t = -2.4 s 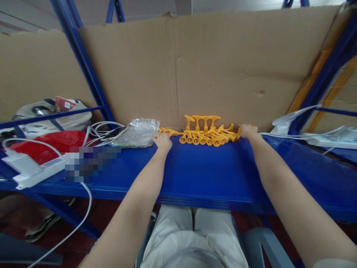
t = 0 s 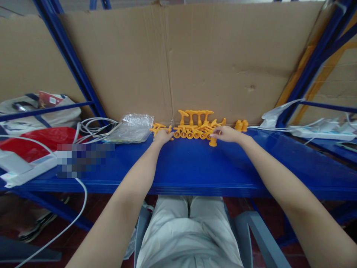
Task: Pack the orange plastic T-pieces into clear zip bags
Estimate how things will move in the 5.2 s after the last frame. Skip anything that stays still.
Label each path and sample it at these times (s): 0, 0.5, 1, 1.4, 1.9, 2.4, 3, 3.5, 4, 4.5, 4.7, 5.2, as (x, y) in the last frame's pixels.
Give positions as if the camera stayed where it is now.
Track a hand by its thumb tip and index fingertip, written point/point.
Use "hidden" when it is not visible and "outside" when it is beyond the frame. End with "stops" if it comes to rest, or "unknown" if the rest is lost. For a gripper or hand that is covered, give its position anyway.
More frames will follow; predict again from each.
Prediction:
orange T-handle corkscrew: (169, 131) (169, 131) (171, 131) (170, 131) (168, 125) (185, 133) stops
orange plastic sleeve: (214, 140) (208, 138) (206, 137) (207, 137) (211, 131) (206, 132) (206, 132) (205, 132) (199, 133) stops
left hand: (173, 132)/(169, 137) (172, 135)/(170, 134) (180, 134)/(173, 138) (176, 135)/(171, 136) (172, 128)/(171, 127) (187, 135)/(186, 132) (185, 136)/(185, 132) (182, 135)/(182, 132) (186, 136)/(187, 133) stops
right hand: (212, 135)/(213, 135) (206, 144)/(211, 144) (201, 140)/(210, 141) (203, 139)/(210, 140) (208, 133)/(210, 133) (205, 135)/(201, 131) (206, 135)/(202, 131) (208, 135)/(202, 130) (204, 136)/(198, 130) (203, 135)/(198, 126) (203, 134)/(200, 128) (203, 130)/(203, 130)

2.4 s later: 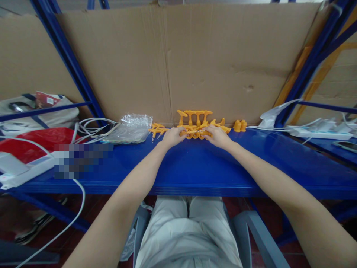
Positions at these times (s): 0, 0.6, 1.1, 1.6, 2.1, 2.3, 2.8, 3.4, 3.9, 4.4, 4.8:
right hand: (204, 135)/(200, 131) (205, 135)/(201, 131) (207, 135)/(201, 130) (203, 136)/(197, 131) (202, 135)/(197, 126) (202, 134)/(199, 128) (202, 130)/(202, 130) (200, 128)/(207, 135) (202, 126)/(206, 136) (201, 136)/(200, 131) (200, 129)/(206, 137)

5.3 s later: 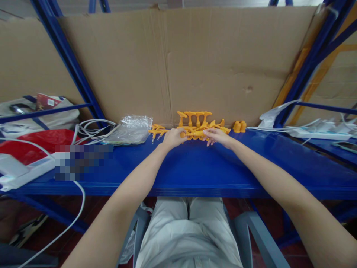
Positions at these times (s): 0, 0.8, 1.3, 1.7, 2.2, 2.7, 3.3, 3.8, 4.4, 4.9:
orange T-handle corkscrew: (186, 135) (217, 114) (213, 122) stops
orange plastic sleeve: (199, 133) (229, 118) (224, 127) stops
orange T-handle corkscrew: hidden hidden hidden hidden hidden hidden (168, 132) (169, 132) (170, 141) (171, 145)
left hand: (185, 137)/(184, 134) (168, 132)/(167, 126) (166, 137)/(164, 134) (165, 137)/(167, 135) (165, 138)/(168, 135) (166, 135)/(166, 132) (167, 135)/(169, 132) (166, 131)/(169, 130) (169, 124)/(169, 126) (172, 128)/(171, 131)
right hand: (200, 131)/(202, 134) (227, 119)/(234, 118) (218, 125)/(224, 126) (217, 127)/(220, 130) (219, 127)/(223, 125) (221, 127)/(224, 124) unknown

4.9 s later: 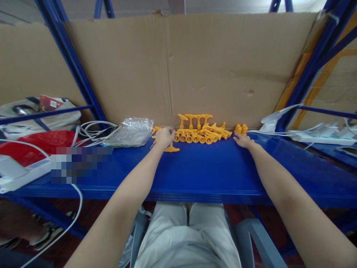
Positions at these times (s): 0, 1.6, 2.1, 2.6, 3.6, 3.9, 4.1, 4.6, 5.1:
orange T-handle corkscrew: (171, 147) (173, 142) (173, 143) (173, 137) (183, 132) (183, 133) stops
orange plastic sleeve: (238, 130) (240, 126) (244, 112) (233, 120) (207, 129) (207, 130) (207, 132) (205, 134) (202, 134)
left hand: (172, 130)/(172, 134) (174, 129)/(174, 140) (177, 141)/(174, 144) (172, 139)/(173, 138) (182, 135)/(182, 131) (182, 137)/(182, 132) (181, 136)/(181, 133) (183, 138)/(183, 135) (187, 138)/(186, 134)
right hand: (232, 135)/(234, 132) (236, 127)/(237, 124) (241, 112)/(240, 110) (228, 122)/(232, 115) (210, 133)/(206, 125) (210, 135)/(205, 127) (211, 136)/(206, 129) (208, 138)/(203, 131) (205, 137)/(200, 132)

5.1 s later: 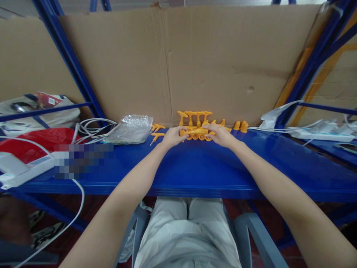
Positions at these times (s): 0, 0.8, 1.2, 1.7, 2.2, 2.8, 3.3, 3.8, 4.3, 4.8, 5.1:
right hand: (205, 134)/(200, 129) (203, 133)/(203, 127) (204, 126)/(207, 131) (203, 131)/(204, 125) (203, 125)/(206, 134) (204, 135)/(202, 128) (201, 132)/(204, 135) (202, 135)/(202, 129) (202, 131)/(202, 134) (202, 132)/(201, 130) (201, 133)/(201, 130)

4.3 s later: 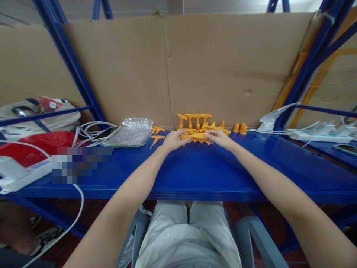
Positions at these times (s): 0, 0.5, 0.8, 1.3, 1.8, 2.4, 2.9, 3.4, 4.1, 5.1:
orange T-handle corkscrew: (185, 136) (185, 136) (185, 136) (187, 128) (202, 128) (200, 131) (196, 133) (204, 129) stops
orange plastic sleeve: (199, 136) (199, 135) (199, 135) (203, 130) (214, 134) (211, 137) (208, 137) (211, 135) (214, 136) (214, 135)
left hand: (189, 138)/(185, 137) (189, 138)/(185, 137) (189, 138)/(185, 136) (183, 130)/(179, 122) (167, 136)/(162, 131) (167, 139)/(163, 135) (167, 138)/(167, 136) (170, 137)/(172, 138) stops
right hand: (201, 134)/(202, 137) (202, 134)/(201, 133) (201, 135)/(201, 133) (207, 129)/(208, 131) (214, 129)/(215, 132) (211, 133)/(211, 132) (206, 135)/(204, 134) (207, 135)/(204, 132) (205, 145)/(202, 136) (236, 135)/(239, 126)

